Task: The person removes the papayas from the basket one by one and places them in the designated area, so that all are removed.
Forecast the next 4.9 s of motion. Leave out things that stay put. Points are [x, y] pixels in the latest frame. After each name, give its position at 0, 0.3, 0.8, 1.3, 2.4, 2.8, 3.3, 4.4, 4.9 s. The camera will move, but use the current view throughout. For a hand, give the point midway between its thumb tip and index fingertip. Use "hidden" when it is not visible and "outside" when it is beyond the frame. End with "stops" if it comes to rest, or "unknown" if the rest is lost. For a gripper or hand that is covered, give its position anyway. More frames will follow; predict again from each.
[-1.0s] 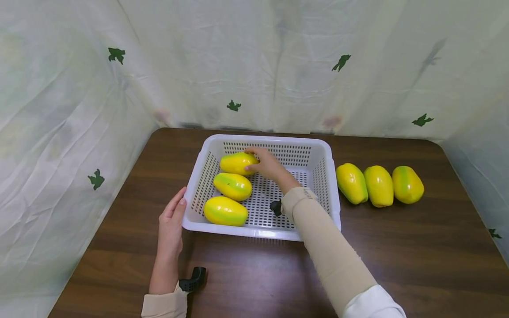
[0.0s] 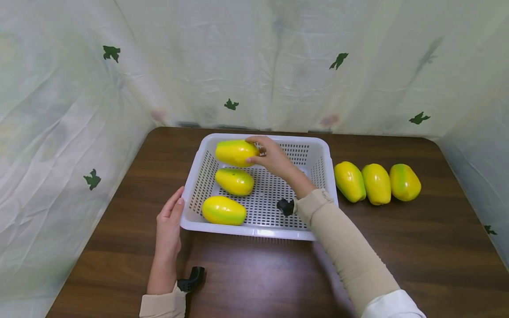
yellow-green papaya: [237, 153] [240, 148] [252, 143] [267, 142] [310, 145] [334, 156] [347, 178] [351, 209] [349, 212]
right hand: [239, 150] [243, 146] [257, 142] [274, 144] [324, 151] [346, 165] [359, 189] [357, 216] [355, 216]

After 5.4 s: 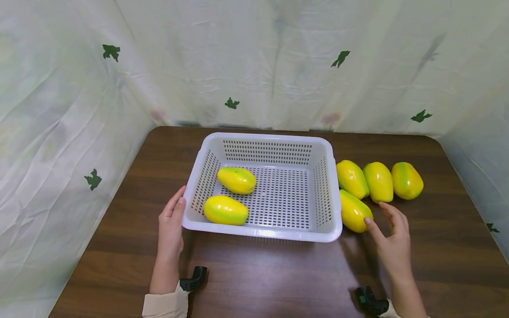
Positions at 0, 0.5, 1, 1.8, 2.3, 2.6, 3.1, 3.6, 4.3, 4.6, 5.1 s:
yellow-green papaya: [236, 180] [236, 180] [236, 180] [236, 180] [236, 180] [236, 180] [236, 180] [236, 180] [237, 180] [236, 174] [238, 169]
right hand: [366, 210] [363, 192] [346, 171] [292, 147] [258, 146] [245, 151] [236, 164] [233, 175] [234, 178] [234, 173] [237, 168]

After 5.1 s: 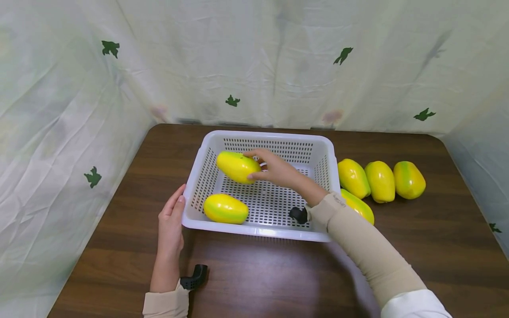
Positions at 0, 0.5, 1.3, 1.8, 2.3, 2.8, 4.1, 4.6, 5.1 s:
yellow-green papaya: [239, 167] [242, 161] [260, 154] [280, 148] [306, 149] [353, 162] [384, 212] [380, 218] [379, 217]
right hand: [238, 166] [244, 162] [265, 157] [286, 154] [314, 157] [358, 171] [388, 219] [382, 222] [383, 218]

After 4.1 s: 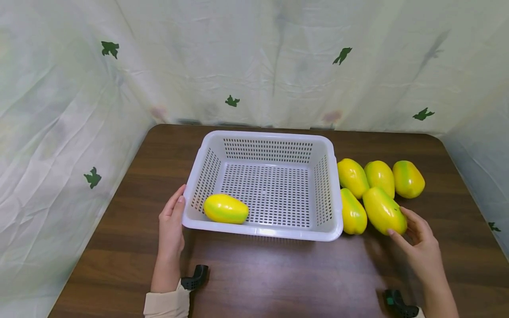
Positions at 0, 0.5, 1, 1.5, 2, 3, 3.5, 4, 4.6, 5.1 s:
right hand: [388, 218] [382, 221] [383, 217] [388, 207] [389, 193] [336, 152] [290, 146] [254, 162] [237, 176] [222, 190]

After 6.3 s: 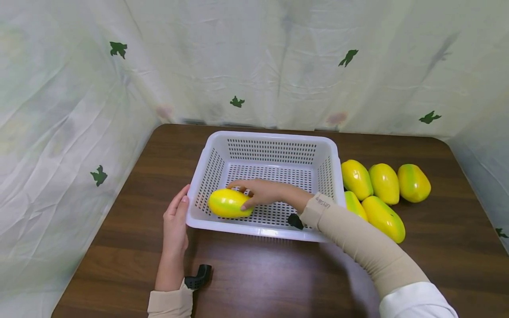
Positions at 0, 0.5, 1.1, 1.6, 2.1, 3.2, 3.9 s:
yellow-green papaya: [231, 204] [235, 193] [242, 185] [257, 174] [277, 165] [339, 167] [397, 188]
right hand: [226, 199] [232, 188] [242, 181] [257, 173] [279, 165] [346, 170] [401, 193]

